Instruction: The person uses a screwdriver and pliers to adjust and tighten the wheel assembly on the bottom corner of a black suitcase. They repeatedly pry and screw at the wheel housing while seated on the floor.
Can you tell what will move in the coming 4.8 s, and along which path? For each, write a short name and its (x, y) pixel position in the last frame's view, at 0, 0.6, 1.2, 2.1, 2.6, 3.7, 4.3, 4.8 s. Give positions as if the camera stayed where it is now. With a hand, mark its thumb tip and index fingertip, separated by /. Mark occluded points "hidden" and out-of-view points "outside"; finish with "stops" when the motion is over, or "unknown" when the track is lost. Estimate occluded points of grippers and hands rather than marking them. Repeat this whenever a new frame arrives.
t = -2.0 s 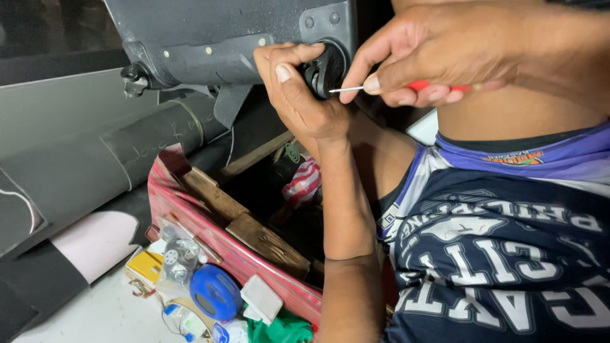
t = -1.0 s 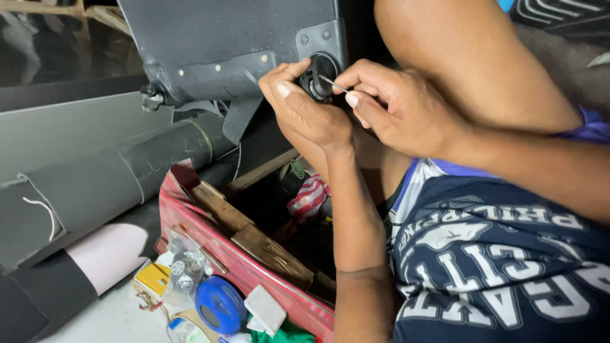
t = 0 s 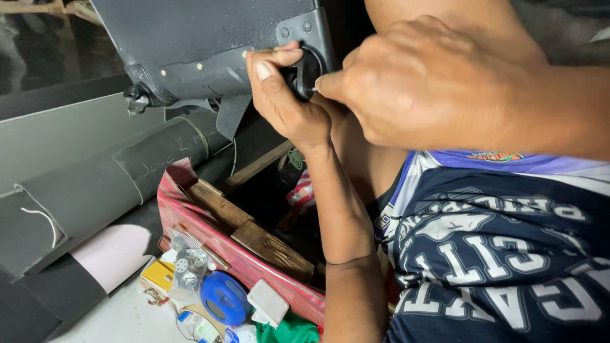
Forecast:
red and yellow screwdriver: (315, 89) (312, 88) (320, 79) (313, 79) (376, 93) (311, 73) (356, 66) (329, 81)
left hand: (259, 68)/(297, 63) (256, 71)/(289, 56) (257, 71)/(293, 57) (256, 71)/(293, 62) (253, 76)/(290, 63) (255, 75)/(291, 64) (256, 81)/(290, 61) (253, 80)/(291, 62)
right hand: (364, 101)/(336, 96) (348, 95)/(319, 84) (359, 90)/(327, 76) (353, 89)/(321, 77) (350, 91)/(325, 93) (347, 97)/(330, 78) (343, 80)/(331, 78) (341, 82)/(331, 84)

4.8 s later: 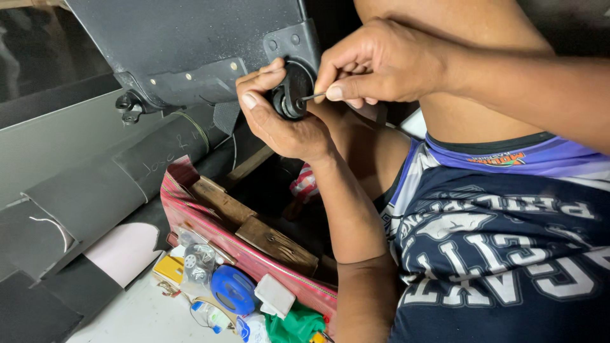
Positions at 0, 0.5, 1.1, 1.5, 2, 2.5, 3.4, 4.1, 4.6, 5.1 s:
red and yellow screwdriver: (322, 94) (347, 95) (317, 83) (373, 94) (355, 85) (334, 126) (310, 171) (253, 131) (267, 127) (263, 126)
small black suitcase wheel: (288, 103) (293, 94) (303, 95) (306, 95) (310, 91) (304, 100) (282, 85) stops
left hand: (245, 100)/(282, 78) (246, 97)/(281, 67) (252, 103)/(282, 71) (255, 103)/(286, 68) (255, 101)/(284, 67) (255, 106)/(284, 74) (316, 147)/(327, 138) (251, 111)/(265, 109) (262, 109)/(274, 106) (267, 106)/(261, 98)
right hand: (334, 96)/(324, 98) (320, 104)/(308, 90) (333, 79)/(316, 77) (332, 93)/(328, 85) (329, 85)/(323, 82) (334, 81)/(332, 83) (328, 139)/(294, 81) unknown

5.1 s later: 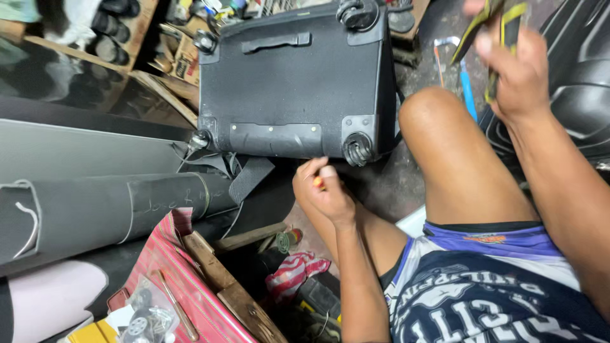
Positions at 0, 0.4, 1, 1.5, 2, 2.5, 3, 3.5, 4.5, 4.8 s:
red and yellow screwdriver: (318, 182) (334, 178) (332, 176) (335, 174) (339, 173) (339, 170) stops
yellow and black pliers: (494, 24) (433, 173) (405, 192) (408, 198) (417, 185) (420, 181) (424, 184) (421, 179) stops
small black suitcase wheel: (356, 152) (347, 162) (347, 163) (352, 161) (354, 161) (352, 159) (354, 157) (356, 160) (355, 158) (352, 156)
left hand: (329, 169)/(325, 163) (345, 167)/(337, 143) (340, 168)/(344, 144) (345, 167)/(346, 144) (346, 167)/(347, 143) (346, 162)/(348, 142) (344, 161)/(347, 138) (347, 163)/(352, 142) stops
right hand: (485, 51)/(478, 47) (447, 176)/(440, 196) (413, 197)/(407, 214) (422, 199)/(420, 221) (432, 187)/(433, 208) (435, 188)/(425, 209) (445, 189)/(435, 210) (435, 179)/(449, 200) (441, 185)/(431, 207) (432, 179)/(446, 201)

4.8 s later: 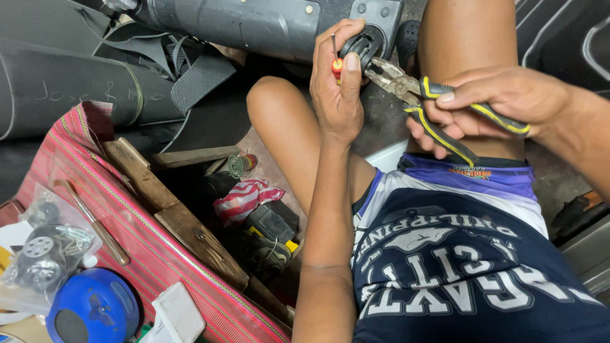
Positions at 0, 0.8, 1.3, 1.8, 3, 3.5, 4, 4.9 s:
red and yellow screwdriver: (337, 66) (339, 69) (340, 75) (348, 72) (339, 62) (337, 64) (348, 52) (375, 136)
yellow and black pliers: (424, 98) (449, 120) (419, 94) (427, 94) (446, 94) (442, 106) (472, 114) (457, 162)
small black suitcase wheel: (356, 51) (362, 53) (370, 58) (370, 53) (369, 54) (359, 61) stops
small metal axle pin: hidden hidden hidden hidden hidden hidden (414, 68) (394, 116)
left hand: (353, 56)/(357, 34) (359, 46)/(352, 33) (352, 47)/(345, 47) (362, 44)/(351, 40) (359, 39)/(362, 36) (363, 38)/(357, 33) (370, 30)/(359, 33) (398, 131)/(400, 119)
right hand: (442, 98)/(450, 126) (464, 125)/(446, 148) (417, 125)/(419, 103) (417, 121)/(430, 106) (450, 110)/(438, 125) (437, 118)/(431, 136) (475, 149)/(479, 142) (449, 174)/(425, 180)

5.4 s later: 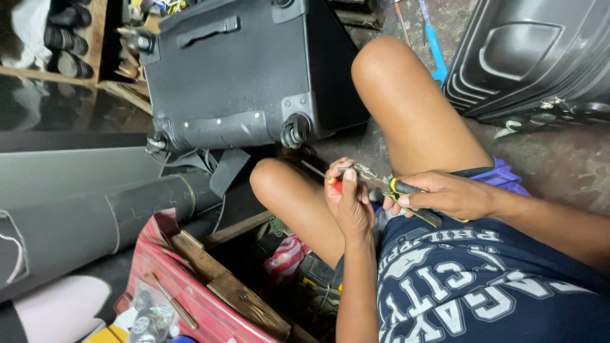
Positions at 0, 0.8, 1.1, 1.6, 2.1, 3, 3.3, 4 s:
red and yellow screwdriver: (335, 185) (375, 177) (347, 185) (328, 186) (319, 179) (342, 174) (357, 147) (324, 148)
yellow and black pliers: (396, 189) (405, 125) (402, 33) outside (395, 36) (417, 46) stops
small metal axle pin: (345, 169) (393, 157) hidden hidden hidden hidden hidden hidden
left hand: (348, 172)/(344, 168) (395, 162)/(380, 153) (362, 170)/(355, 164) (335, 175)/(338, 176) (309, 178)/(318, 169) (334, 177)/(332, 173) (274, 169)/(270, 148) (280, 144)/(288, 132)
right hand: (401, 202)/(390, 210) (398, 154)/(401, 146) (384, 55)/(397, 52) outside (383, 28)/(381, 33) (347, 188)/(330, 163) (355, 150)/(344, 138) (341, 157)/(318, 142)

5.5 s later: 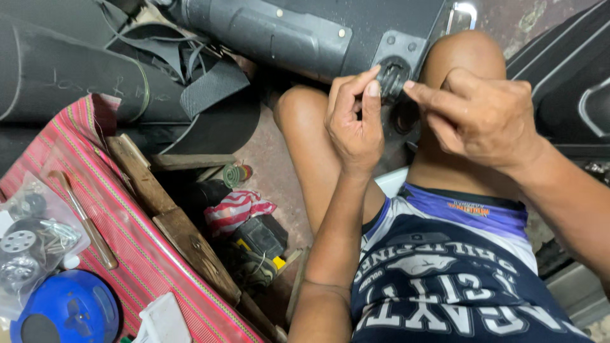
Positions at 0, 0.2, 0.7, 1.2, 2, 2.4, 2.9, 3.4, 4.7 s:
red and yellow screwdriver: (419, 97) (446, 108) (411, 94) (443, 70) (461, 72) (470, 73) (470, 118) (494, 79) (492, 85)
small black suitcase wheel: (391, 86) (390, 83) (385, 78) (402, 68) (403, 62) (391, 69) (415, 119) (470, 52) hidden
black fabric suitcase: (310, 30) (308, 30) (305, 32) (330, 38) (337, 47) (314, 47) outside stops
left hand: (373, 84)/(374, 69) (373, 82)/(376, 68) (373, 78)/(375, 64) (393, 85)/(385, 57) (390, 76)/(385, 52) (400, 91)/(384, 50) (424, 132)/(410, 88) (300, 138)/(310, 146) (348, 115)/(327, 90)
right hand: (429, 104)/(411, 86) (426, 94)/(411, 87) (420, 97)/(403, 89) (451, 76)/(430, 64) (446, 66)/(438, 59) (445, 81)/(433, 58) (446, 120)/(439, 92) (491, 46)/(482, 39) (491, 60)/(487, 35)

